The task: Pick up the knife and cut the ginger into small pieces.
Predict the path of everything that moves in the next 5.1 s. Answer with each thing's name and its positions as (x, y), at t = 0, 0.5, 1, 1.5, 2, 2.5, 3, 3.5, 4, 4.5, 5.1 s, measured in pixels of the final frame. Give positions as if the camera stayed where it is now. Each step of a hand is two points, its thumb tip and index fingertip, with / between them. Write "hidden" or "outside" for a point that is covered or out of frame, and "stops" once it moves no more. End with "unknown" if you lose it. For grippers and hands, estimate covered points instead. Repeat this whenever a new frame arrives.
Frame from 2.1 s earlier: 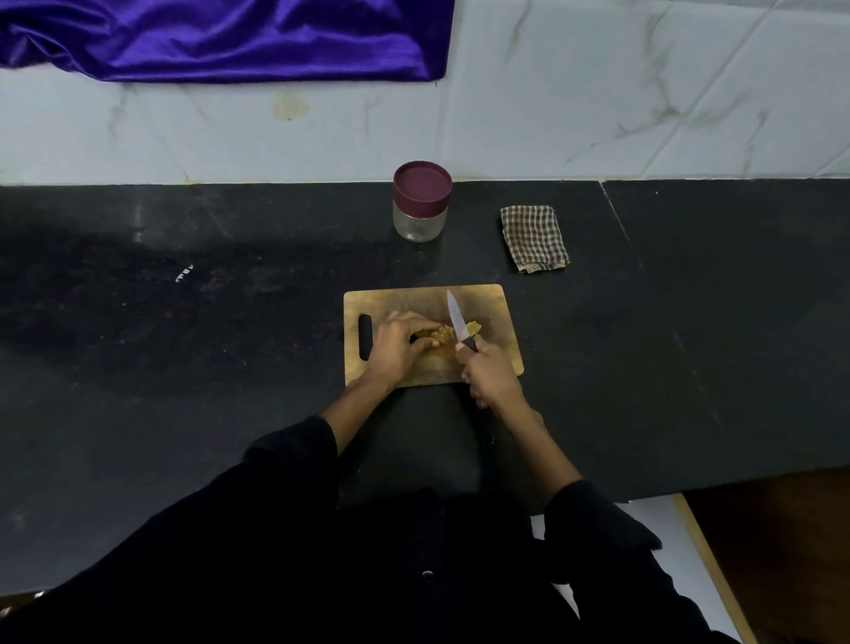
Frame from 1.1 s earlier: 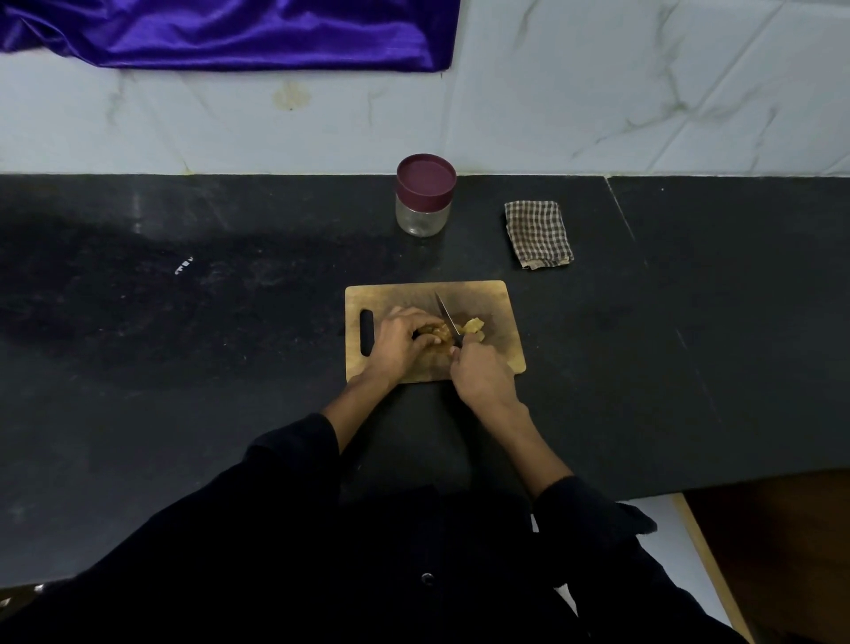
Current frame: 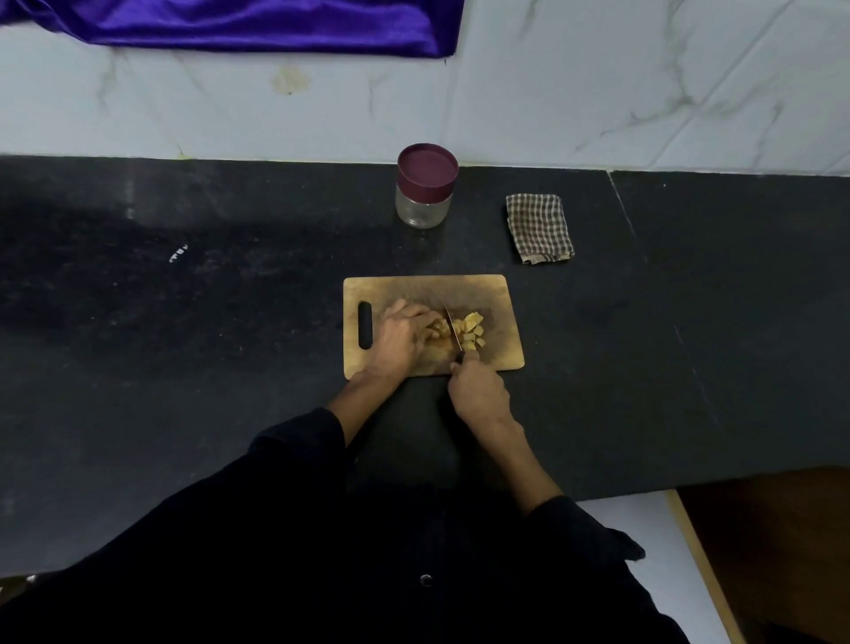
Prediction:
small black-handled knife: (456, 339) (453, 324) (451, 328) (449, 324) (450, 324) (449, 326) (451, 321) (452, 325) (451, 324) stops
right hand: (454, 363)/(461, 363) (452, 344)/(457, 350) (450, 346)/(457, 348) (448, 346)/(453, 348) (450, 341)/(457, 345) (448, 345)/(455, 348) (449, 340)/(454, 345) (450, 345)/(457, 348) (450, 342)/(454, 346) stops

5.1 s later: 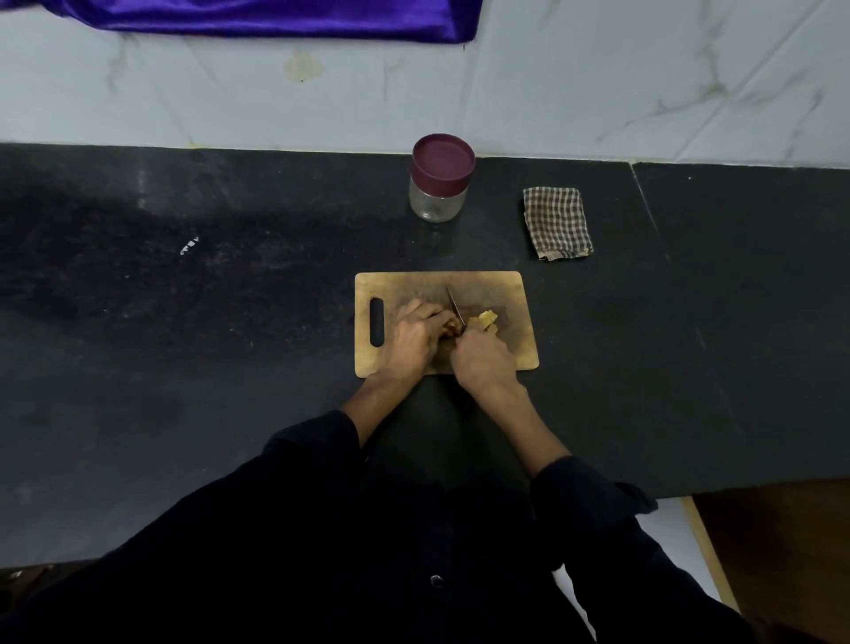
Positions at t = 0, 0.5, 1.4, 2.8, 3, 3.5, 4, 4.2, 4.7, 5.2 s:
small black-handled knife: (460, 317) (475, 335) (463, 326) (464, 330) (465, 326) (463, 326) (459, 321) (457, 318) (461, 328) (467, 345)
right hand: (462, 340)/(466, 339) (474, 352)/(478, 361) (461, 351)/(469, 350) (460, 348)/(464, 353) (463, 346)/(466, 351) (461, 346)/(466, 347) (463, 343)/(470, 342) (463, 338)/(467, 337) (471, 358)/(471, 353) (466, 366)/(472, 369)

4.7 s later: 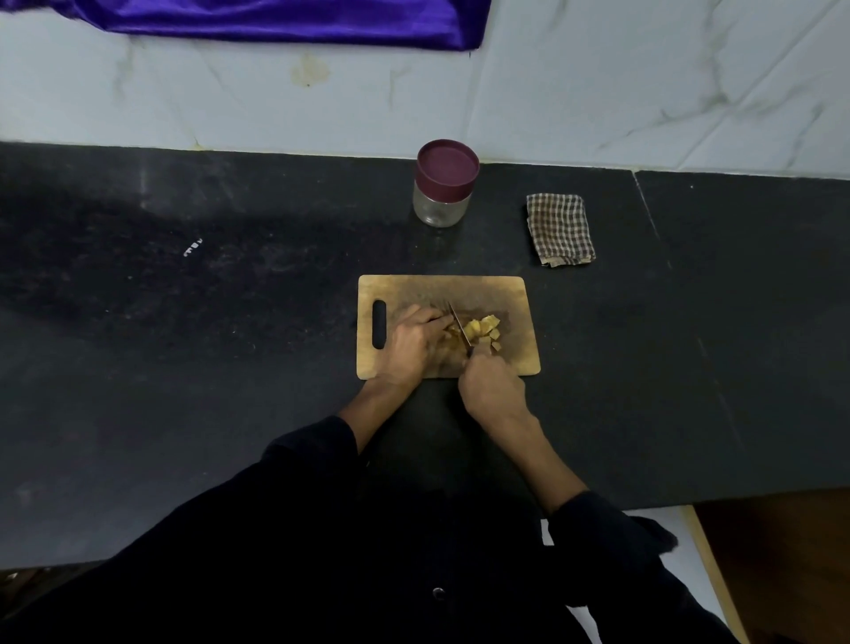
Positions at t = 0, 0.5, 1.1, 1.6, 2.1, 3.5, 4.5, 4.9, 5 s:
small black-handled knife: (464, 333) (470, 350) (483, 337) (468, 334) (464, 329) (467, 328) (460, 324) stops
right hand: (474, 364)/(473, 358) (468, 371)/(474, 375) (475, 352)/(475, 359) (466, 352)/(469, 357) (464, 350)/(470, 353) (466, 348)/(470, 350) (460, 344)/(465, 347) stops

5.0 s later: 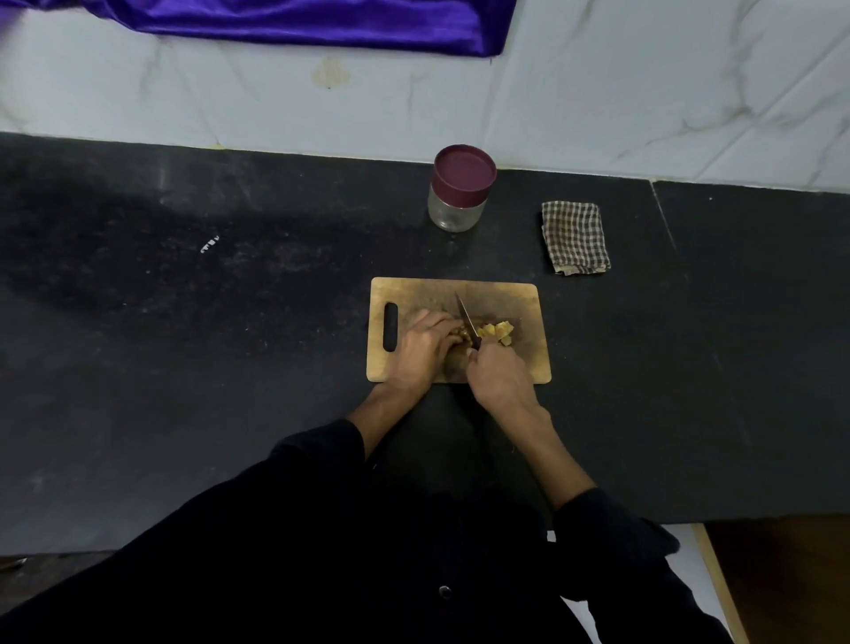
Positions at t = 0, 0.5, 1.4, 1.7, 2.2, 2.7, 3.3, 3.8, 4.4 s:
small black-handled knife: (470, 327) (469, 327) (475, 338) (481, 341) (471, 332) (469, 334) (469, 327) (470, 328) (473, 335)

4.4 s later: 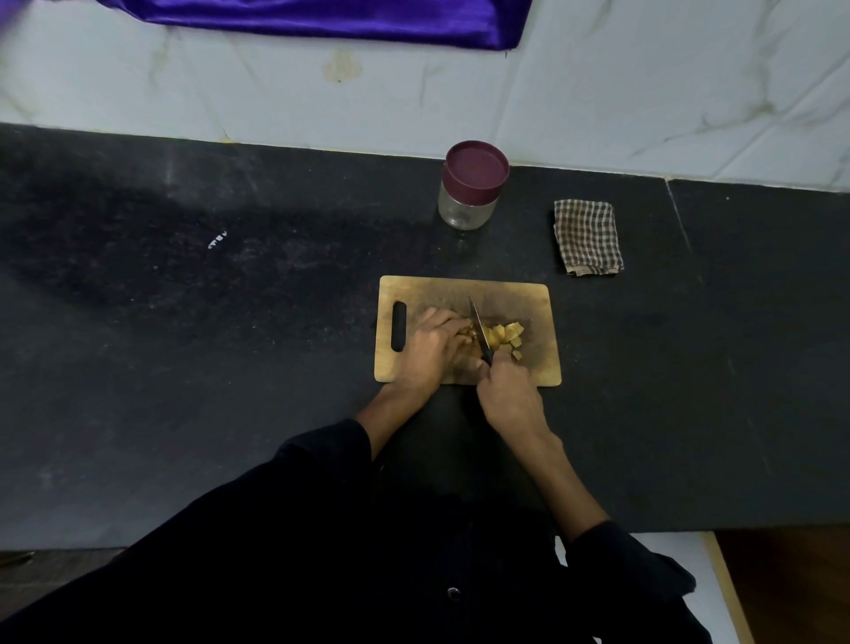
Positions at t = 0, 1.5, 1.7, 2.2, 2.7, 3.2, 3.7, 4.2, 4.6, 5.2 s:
small black-handled knife: (482, 336) (480, 337) (474, 323) (483, 345) (489, 342) (482, 336) (473, 328) (470, 318) (471, 326) (483, 345)
right hand: (479, 360)/(483, 363) (479, 363)/(484, 362) (475, 349)/(478, 348) (483, 369)/(488, 374) (485, 359)/(486, 363) (474, 361)/(479, 365) (469, 357)/(476, 351) (469, 344)/(470, 344) (474, 356)/(475, 353) (477, 361)/(480, 370)

